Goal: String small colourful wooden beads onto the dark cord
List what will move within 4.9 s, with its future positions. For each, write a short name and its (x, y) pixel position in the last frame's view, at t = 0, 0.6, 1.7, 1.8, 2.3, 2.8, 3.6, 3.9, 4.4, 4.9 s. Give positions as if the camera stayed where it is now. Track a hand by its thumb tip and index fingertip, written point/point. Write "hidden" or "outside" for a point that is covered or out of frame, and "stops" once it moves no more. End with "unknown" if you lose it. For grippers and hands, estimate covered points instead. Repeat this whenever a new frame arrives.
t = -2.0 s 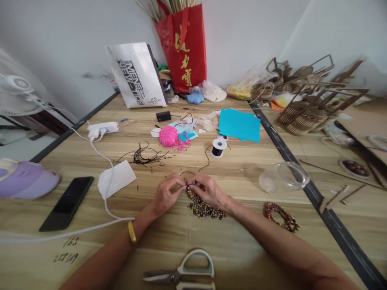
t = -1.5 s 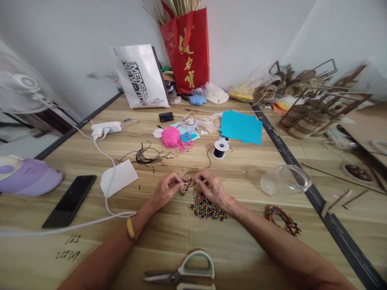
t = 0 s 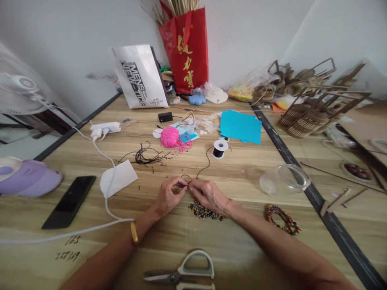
colourful wooden bead bracelet: (184, 188) (184, 186) (187, 187) (187, 187) (185, 189) (186, 188) (184, 186) (187, 191) (191, 190) (193, 191)
right hand: (192, 188)/(190, 194) (191, 188)/(189, 192) (192, 190)/(194, 196) (192, 189)/(194, 196) (193, 186)/(187, 186) (192, 186)/(188, 186) (193, 192)/(187, 195) (193, 189)/(189, 191) (193, 185)/(190, 186) (192, 186)/(191, 188)

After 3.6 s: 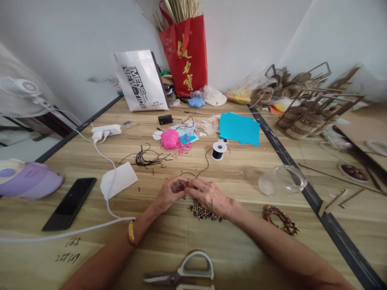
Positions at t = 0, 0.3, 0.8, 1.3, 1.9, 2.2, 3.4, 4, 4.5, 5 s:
colourful wooden bead bracelet: (183, 188) (187, 192) (191, 192) (192, 193) (191, 194) (191, 195) (187, 190) (186, 191) stops
left hand: (191, 193)/(189, 184) (189, 191)/(190, 183) (187, 188)/(188, 187) (188, 189)/(190, 188) (187, 190)/(188, 192) (186, 189)/(188, 190) (186, 189)/(188, 191) (184, 188)/(188, 186) (186, 189)/(189, 188) (184, 186)/(185, 185)
right hand: (192, 193)/(187, 196) (193, 190)/(189, 192) (192, 186)/(190, 188) (192, 187)/(190, 189) (190, 188)/(191, 192) (190, 187)/(191, 192) (188, 189)/(190, 192) (192, 187)/(184, 179) (189, 191)/(189, 186) (192, 185)/(189, 184)

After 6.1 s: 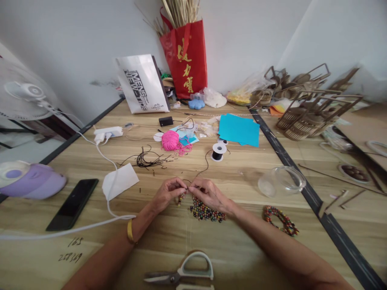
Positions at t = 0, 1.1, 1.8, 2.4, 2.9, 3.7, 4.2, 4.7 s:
colourful wooden bead bracelet: (181, 197) (183, 196) (183, 196) (183, 190) (180, 197) (174, 191) (167, 185) (164, 182)
white-handled scissors: (179, 277) (179, 277) (179, 277) (179, 277) (179, 277) (179, 277) (177, 278) (186, 272)
dark cord: (195, 177) (196, 174) (195, 177) (196, 176) (195, 176) (192, 187) (190, 193) (187, 194)
left hand: (186, 190)/(185, 190) (188, 190)/(186, 189) (189, 191)/(186, 192) (188, 192)/(186, 188) (189, 192)/(188, 188) (180, 180)/(179, 182) (170, 174)/(170, 175) (165, 173)/(165, 174)
right hand: (190, 189)/(191, 196) (189, 191)/(188, 188) (190, 191)/(188, 196) (189, 190)/(187, 189) (190, 189)/(188, 190) (193, 222)/(191, 218) (195, 282)/(188, 275) outside/(192, 271)

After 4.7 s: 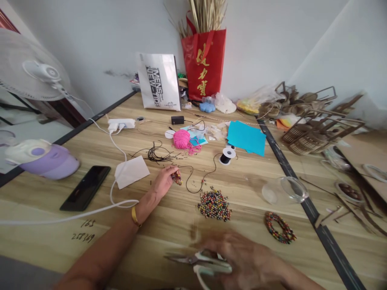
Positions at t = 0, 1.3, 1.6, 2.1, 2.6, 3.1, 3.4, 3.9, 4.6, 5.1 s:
white-handled scissors: (197, 260) (186, 177) (185, 177) (190, 172) (190, 177) (190, 178) (189, 178) (187, 175) (187, 175) (196, 167)
dark cord: (198, 191) (207, 170) (207, 169) (189, 187) (187, 186) (187, 186) (186, 186) (186, 186) (188, 188) (204, 182)
left hand: (179, 169)/(178, 170) (180, 171)/(180, 170) (180, 171)/(180, 169) (177, 167)/(176, 167) (174, 166)/(172, 164) (175, 167)/(173, 162) (176, 168)/(174, 165) stops
right hand: (217, 283)/(201, 260) (186, 190)/(187, 175) (187, 186)/(184, 176) (187, 180)/(187, 172) (188, 184)/(189, 181) (188, 186)/(188, 181) (187, 186)/(187, 179) (186, 182)/(184, 176) (185, 182)/(183, 176) (193, 173)/(192, 167)

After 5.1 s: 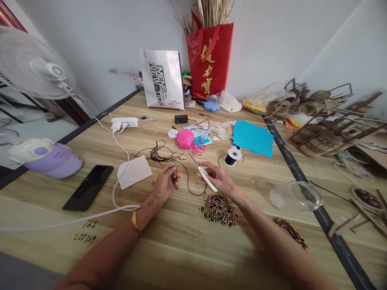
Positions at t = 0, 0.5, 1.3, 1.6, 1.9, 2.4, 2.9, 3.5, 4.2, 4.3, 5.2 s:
colourful wooden bead bracelet: (175, 178) (191, 194) (186, 192) (192, 189) (196, 193) (203, 206) (224, 209) (294, 235) (290, 233) stops
white-handled scissors: (201, 169) (223, 170) (224, 253) (223, 258) stops
dark cord: (197, 194) (197, 194) (197, 194) (197, 194) (197, 194) (197, 194) (197, 194) (197, 194) (198, 193) (194, 191) (199, 187)
left hand: (179, 168)/(177, 169) (194, 197)/(197, 196) (198, 190)/(198, 187) (197, 188)/(199, 181) (199, 190)/(202, 186) (204, 204)/(208, 186) (203, 199)/(207, 185) (197, 188)/(199, 184) (189, 180)/(190, 180) (188, 179)/(189, 179) (192, 177)/(195, 180)
right hand: (197, 176)/(197, 168) (221, 178)/(219, 168) (242, 260)/(221, 254) (242, 272)/(218, 255) (227, 244)/(221, 242) (204, 204)/(201, 206) (235, 218)/(232, 219) (305, 237)/(306, 238) (205, 198)/(207, 200) (199, 196)/(200, 197) (204, 188)/(203, 190)

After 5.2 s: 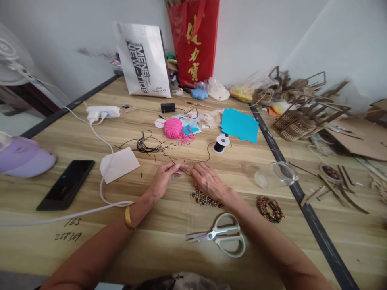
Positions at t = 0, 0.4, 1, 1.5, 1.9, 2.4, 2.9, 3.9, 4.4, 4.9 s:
dark cord: (189, 173) (192, 171) (196, 169) (201, 165) (213, 157) (216, 163) (216, 164) (214, 162) (212, 163) (210, 162)
left hand: (181, 165)/(185, 168) (187, 174)/(191, 175) (181, 169)/(186, 164) (192, 168)/(199, 165) (198, 165)/(203, 157) (196, 169)/(201, 163) (197, 168)/(201, 162) (178, 184)/(175, 169) (176, 178)/(172, 162) (161, 194)/(151, 176)
right hand: (194, 175)/(193, 177) (203, 170)/(202, 171) (202, 171)/(202, 173) (193, 181)/(190, 168) (218, 154)/(210, 159) (240, 151)/(228, 156) (232, 153)/(222, 160) (228, 153)/(218, 161) stops

